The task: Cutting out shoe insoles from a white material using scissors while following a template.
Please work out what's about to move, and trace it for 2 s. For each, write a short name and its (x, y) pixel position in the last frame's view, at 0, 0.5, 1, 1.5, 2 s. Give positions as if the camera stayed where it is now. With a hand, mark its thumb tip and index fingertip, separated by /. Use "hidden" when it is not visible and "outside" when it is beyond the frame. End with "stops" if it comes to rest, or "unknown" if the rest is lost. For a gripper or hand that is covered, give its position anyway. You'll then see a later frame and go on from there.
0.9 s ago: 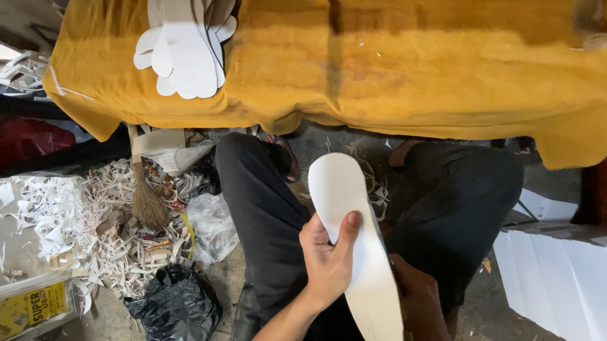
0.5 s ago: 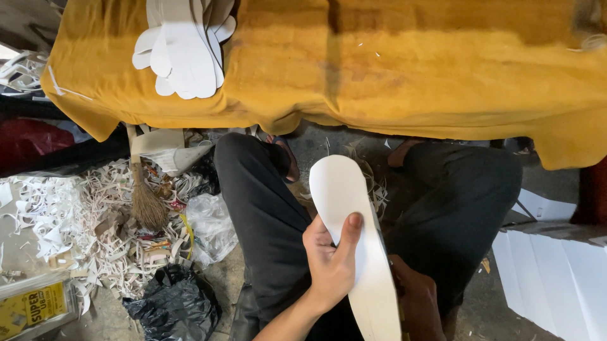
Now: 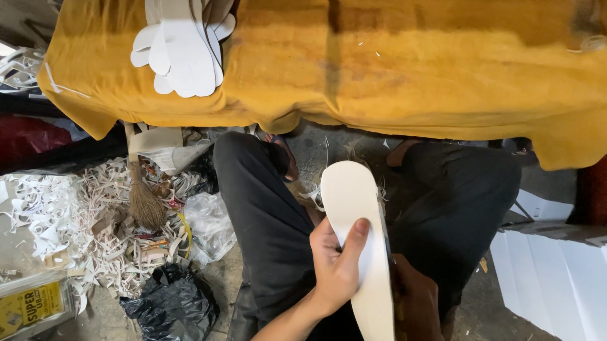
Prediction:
left hand: (361, 222)/(365, 229) (363, 209)/(350, 235) (357, 206)/(350, 232) (364, 207)/(363, 229) (363, 206)/(365, 220)
right hand: (388, 278)/(381, 280) (384, 276)/(378, 274) (381, 271)/(373, 275) (384, 267)/(380, 269) (384, 264)/(378, 266)

